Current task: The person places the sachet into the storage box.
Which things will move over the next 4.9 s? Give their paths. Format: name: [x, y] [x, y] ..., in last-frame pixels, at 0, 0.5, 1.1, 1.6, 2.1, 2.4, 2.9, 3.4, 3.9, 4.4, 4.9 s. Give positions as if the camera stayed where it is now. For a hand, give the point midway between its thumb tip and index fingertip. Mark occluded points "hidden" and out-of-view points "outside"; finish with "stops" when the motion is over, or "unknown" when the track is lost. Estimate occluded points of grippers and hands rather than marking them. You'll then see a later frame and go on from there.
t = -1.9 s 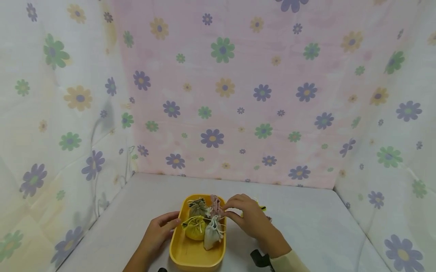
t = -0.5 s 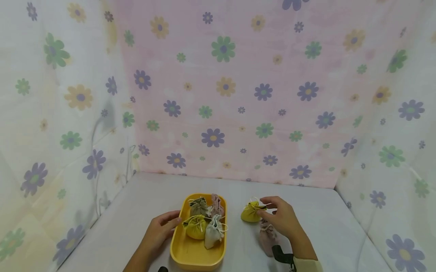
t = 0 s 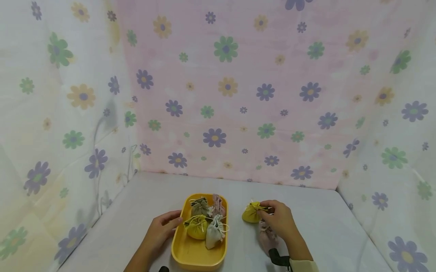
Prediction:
yellow drawstring sachet: [252, 214] [252, 214] [251, 216] [250, 215] [248, 214] [248, 214] [244, 215] [240, 218] [233, 222] [222, 232] [212, 237]
right hand: [254, 208] [253, 208] [252, 207] [252, 205] [249, 204] [248, 203] [244, 204] [239, 206] [232, 211] [219, 220] [209, 224]

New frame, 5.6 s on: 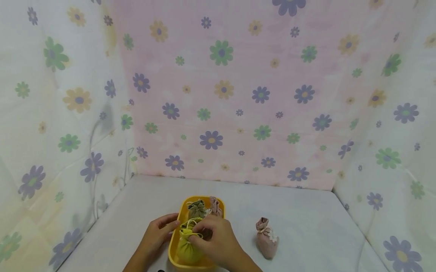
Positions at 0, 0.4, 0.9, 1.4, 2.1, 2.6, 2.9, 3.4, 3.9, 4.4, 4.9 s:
right hand: [185, 235] [181, 242] [188, 237] [212, 224] [243, 214] [251, 216] [254, 219] [256, 222] [257, 222] [259, 220] [258, 218]

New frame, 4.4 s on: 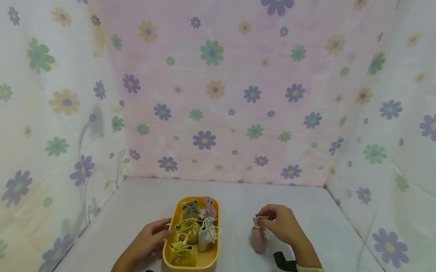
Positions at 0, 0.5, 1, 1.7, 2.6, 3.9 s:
pink drawstring sachet: [258, 237] [254, 235] [251, 230] [239, 231] [216, 241] [202, 250]
right hand: [253, 218] [252, 216] [249, 213] [239, 211] [214, 222] [198, 237]

